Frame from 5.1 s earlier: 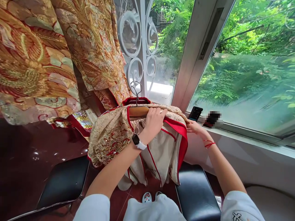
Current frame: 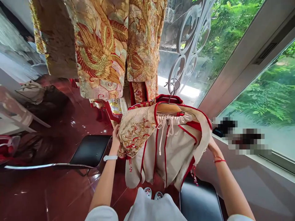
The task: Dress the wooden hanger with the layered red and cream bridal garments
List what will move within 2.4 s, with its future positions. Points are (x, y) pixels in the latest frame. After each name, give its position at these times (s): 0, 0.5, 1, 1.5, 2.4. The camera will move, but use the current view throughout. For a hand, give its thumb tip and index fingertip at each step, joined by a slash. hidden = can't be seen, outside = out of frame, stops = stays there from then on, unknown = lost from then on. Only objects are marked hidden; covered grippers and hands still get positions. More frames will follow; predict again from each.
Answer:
left hand: (120, 130)/(122, 128) (114, 133)/(115, 135) (123, 146)/(119, 142) (137, 167)/(139, 161) (182, 131)/(189, 128)

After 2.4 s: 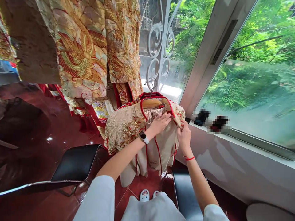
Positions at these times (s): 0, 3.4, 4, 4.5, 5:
cream and gold embroidered jacket with red trim: (142, 124) (142, 126) (146, 126) (147, 127) (151, 127)
left hand: (166, 122)/(172, 119) (167, 131)/(168, 131) (153, 131)/(152, 127) (124, 154)/(121, 145) (144, 139)/(141, 131)
right hand: (179, 126)/(180, 121) (167, 146)/(166, 148) (178, 121)/(184, 112) (173, 114)/(171, 107) (174, 115)/(172, 107)

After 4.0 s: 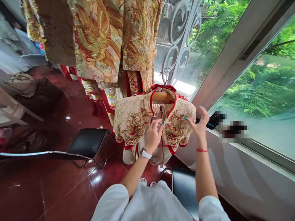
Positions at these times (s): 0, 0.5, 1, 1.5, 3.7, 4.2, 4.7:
cream and gold embroidered jacket with red trim: (153, 120) (154, 121) (158, 122) (155, 118) (161, 117) (159, 119) (160, 121)
left hand: (159, 126)/(159, 122) (128, 143)/(127, 134) (149, 133)/(147, 124) (117, 115)/(119, 112) (149, 146)/(147, 142) (150, 152)/(146, 148) (158, 159)/(158, 153)
right hand: (187, 120)/(195, 111) (183, 112)/(182, 105) (183, 113)/(183, 105) (143, 123)/(136, 122) unknown

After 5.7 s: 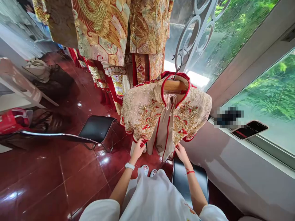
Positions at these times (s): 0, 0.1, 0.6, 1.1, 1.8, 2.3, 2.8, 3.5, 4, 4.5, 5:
left hand: (144, 145)/(144, 142) (138, 145)/(136, 142) (137, 140)/(136, 139) (132, 139)/(132, 139) (153, 149)/(155, 150) (147, 149)/(146, 151) (146, 152)/(145, 151) (152, 159)/(149, 162) (152, 157)/(148, 162) (155, 152)/(152, 152) unknown
right hand: (175, 148)/(174, 147) (177, 151)/(177, 149) (178, 149)/(177, 152) (174, 152)/(175, 152) (159, 151)/(160, 150) (160, 156)/(161, 152) (161, 151)/(164, 149) (175, 140)/(176, 137) (170, 153)/(170, 152) (158, 153)/(159, 152) (157, 154)/(157, 152)

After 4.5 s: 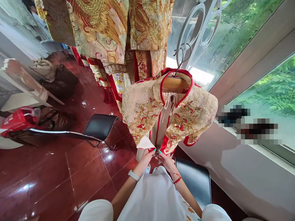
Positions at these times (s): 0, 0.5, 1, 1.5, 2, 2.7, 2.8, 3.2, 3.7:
right hand: (160, 152)/(161, 151) (158, 153)/(159, 151) (158, 154)/(159, 151) (156, 153)/(157, 152) (155, 154)/(156, 152) (155, 154)/(156, 151) (155, 153)/(156, 151) (155, 152)/(157, 150) (167, 146)/(171, 146)

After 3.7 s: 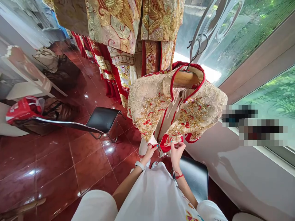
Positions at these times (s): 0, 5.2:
right hand: (170, 142)/(174, 141) (160, 139)/(163, 144)

